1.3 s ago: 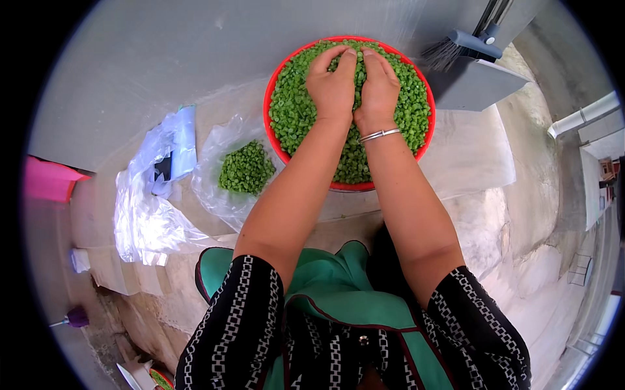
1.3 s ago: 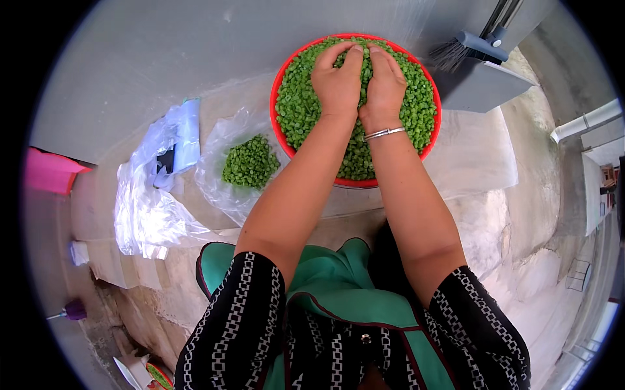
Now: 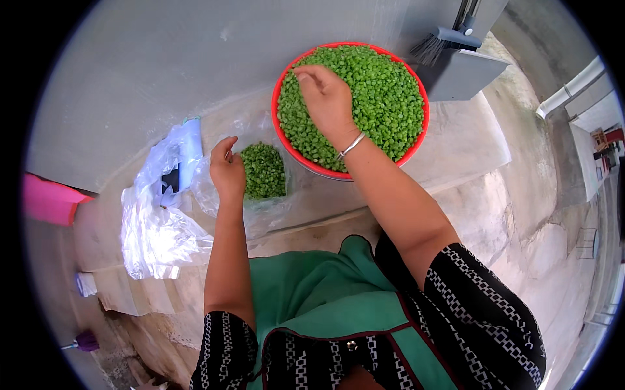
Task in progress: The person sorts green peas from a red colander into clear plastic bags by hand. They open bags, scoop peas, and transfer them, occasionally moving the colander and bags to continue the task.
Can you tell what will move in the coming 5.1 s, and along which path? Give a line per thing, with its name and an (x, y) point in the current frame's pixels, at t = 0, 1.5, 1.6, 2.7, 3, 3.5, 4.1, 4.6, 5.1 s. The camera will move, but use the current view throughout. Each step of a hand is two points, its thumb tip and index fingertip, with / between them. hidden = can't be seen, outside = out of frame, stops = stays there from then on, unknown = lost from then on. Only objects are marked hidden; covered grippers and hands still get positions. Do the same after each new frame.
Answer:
left hand: (237, 151)/(235, 138) (342, 66)/(339, 64) (331, 66)/(328, 64) (218, 153)/(220, 143) (228, 147)/(230, 141) (316, 57)/(307, 57) (345, 57)/(340, 55) (318, 56)/(313, 53) (229, 153)/(231, 150)
right hand: (305, 82)/(300, 78) (359, 64)/(353, 61) (348, 64)/(342, 62) (234, 164)/(229, 160) (265, 98)/(262, 100) (374, 50)/(377, 50) (357, 54)/(351, 54) (332, 51)/(324, 52) (232, 145)/(233, 144)

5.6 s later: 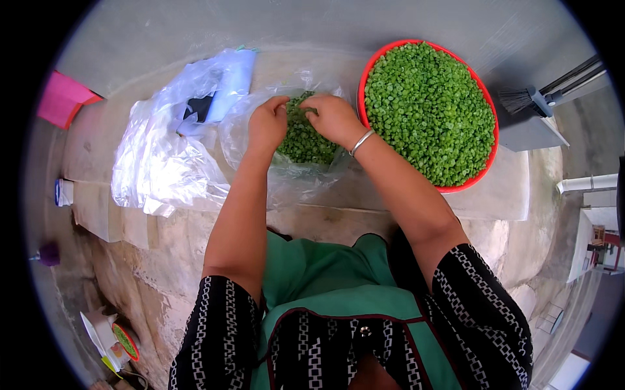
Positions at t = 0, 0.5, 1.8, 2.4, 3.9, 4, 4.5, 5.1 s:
left hand: (281, 108)/(284, 102) (311, 93)/(308, 83) (462, 77)/(450, 68) (346, 81)/(338, 74) (432, 51)/(418, 39) (439, 50)/(425, 41) (450, 83)/(445, 79) (433, 74)/(426, 69)
right hand: (305, 102)/(300, 97) (474, 77)/(463, 72) (476, 81)/(468, 79) (362, 78)/(358, 75) (484, 79)/(480, 75) (476, 76)/(475, 72) (459, 86)/(453, 84) (455, 82)/(450, 78)

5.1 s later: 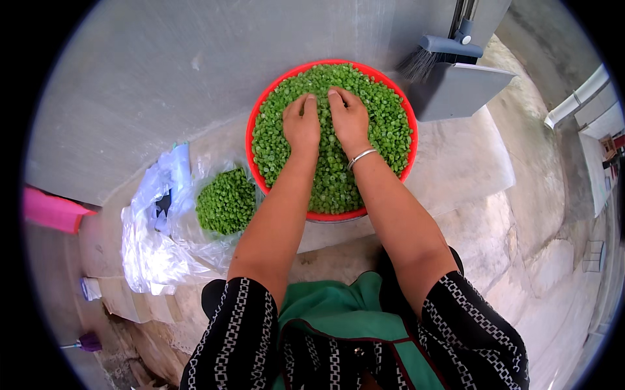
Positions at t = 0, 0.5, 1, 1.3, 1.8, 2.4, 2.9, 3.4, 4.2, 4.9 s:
clear plastic bag with green peas: (223, 205) (223, 205) (223, 205) (223, 205) (223, 205) (223, 205) (223, 205) (227, 202) (180, 234) (163, 231)
left hand: (310, 98)/(307, 95) (324, 80)/(321, 77) (222, 135)/(224, 130) (201, 186)/(203, 181) (201, 187)/(201, 177) (190, 184)/(199, 174) (179, 185)/(190, 175) (227, 262)/(229, 244) (124, 228)/(118, 221) (84, 226)/(77, 216)
right hand: (334, 92)/(332, 90) (343, 77)/(338, 76) (237, 126)/(236, 124) (206, 178)/(207, 175) (200, 186)/(198, 183) (198, 197)/(193, 191) (198, 201)/(193, 196) (216, 154)/(211, 140) (145, 151)/(149, 135) (142, 89)/(145, 72)

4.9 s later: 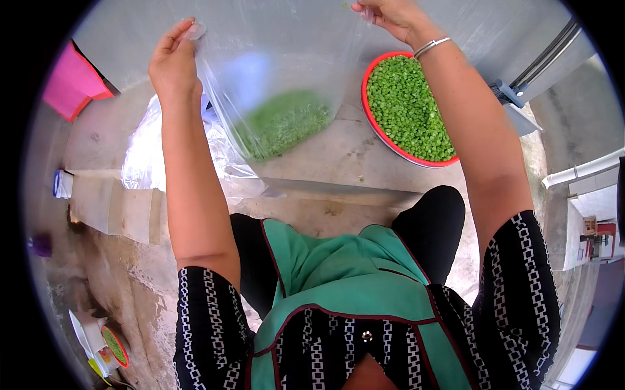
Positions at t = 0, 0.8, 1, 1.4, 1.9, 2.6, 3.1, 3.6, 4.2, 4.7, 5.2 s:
clear plastic bag with green peas: (278, 97) (310, 101) (303, 108) (304, 91) (302, 87) (299, 95) (317, 66) (317, 42) (311, 79) (314, 78) (314, 70)
left hand: (183, 37)/(181, 22) (260, 8)/outside (274, 19)/(275, 7) (310, 120)/(281, 72) (285, 89)/(287, 90) (277, 77)/(277, 78) (277, 54)/(273, 51) (324, 55)/(330, 51) (289, 84)/(273, 86) (270, 77)/(268, 71) (257, 69)/(251, 65)
right hand: outside (316, 20)/(298, 12) (284, 42)/(281, 34) (281, 11)/(277, 14) (361, 26)/outside (335, 70)/(331, 67) (368, 38)/(365, 40) (321, 76)/(316, 75) (328, 71)/(332, 59) (346, 35)/(341, 40) (364, 39)/(368, 37)

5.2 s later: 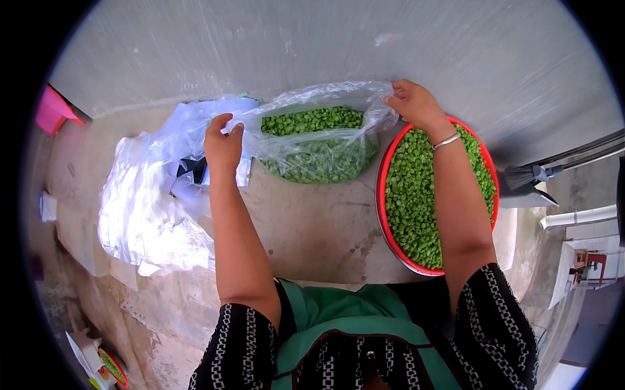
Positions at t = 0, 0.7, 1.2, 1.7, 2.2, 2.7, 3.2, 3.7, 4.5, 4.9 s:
empty clear plastic bag: hidden hidden (164, 284) (164, 284) (184, 270) (228, 329) outside (433, 385) (423, 289) (443, 361)
left hand: (238, 125)/(230, 117) (166, 169)/(161, 158) (111, 260)/(107, 253) (110, 257)/(107, 251) (166, 220)/(162, 211) (147, 211)/(181, 191) (302, 308)/(317, 301) (302, 287)/(301, 266) (229, 213)/(238, 208) (388, 267)/(389, 240)
right hand: (391, 91)/(394, 86) (225, 178)/(224, 172) (152, 210)/(146, 189) (139, 157)/(134, 151) (206, 255)/(203, 253) (294, 263)/(289, 260) (387, 354)/(375, 341) (401, 325)/(392, 315) (497, 211)/(495, 213) (468, 284)/(453, 289)

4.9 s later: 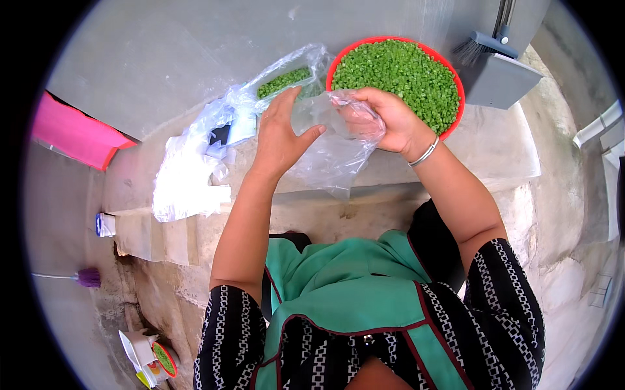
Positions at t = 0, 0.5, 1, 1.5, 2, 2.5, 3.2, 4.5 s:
empty clear plastic bag: (330, 144) (287, 158) (266, 162) (226, 135) (234, 156) (251, 143) (249, 138) (331, 151)
left hand: (306, 118)/(296, 98) (223, 181)/(221, 172) (204, 168)/(208, 166) (167, 139)/(176, 130) (180, 169)/(189, 160) (189, 143)/(198, 132) (220, 139)/(231, 127) (290, 99)/(300, 109)
right hand: (354, 94)/(339, 100) (362, 98)/(358, 94) (347, 119)/(330, 111) (311, 77)/(309, 59) (323, 113)/(315, 110) (348, 87)/(334, 96) (302, 122)/(301, 113) (402, 162)/(397, 159)

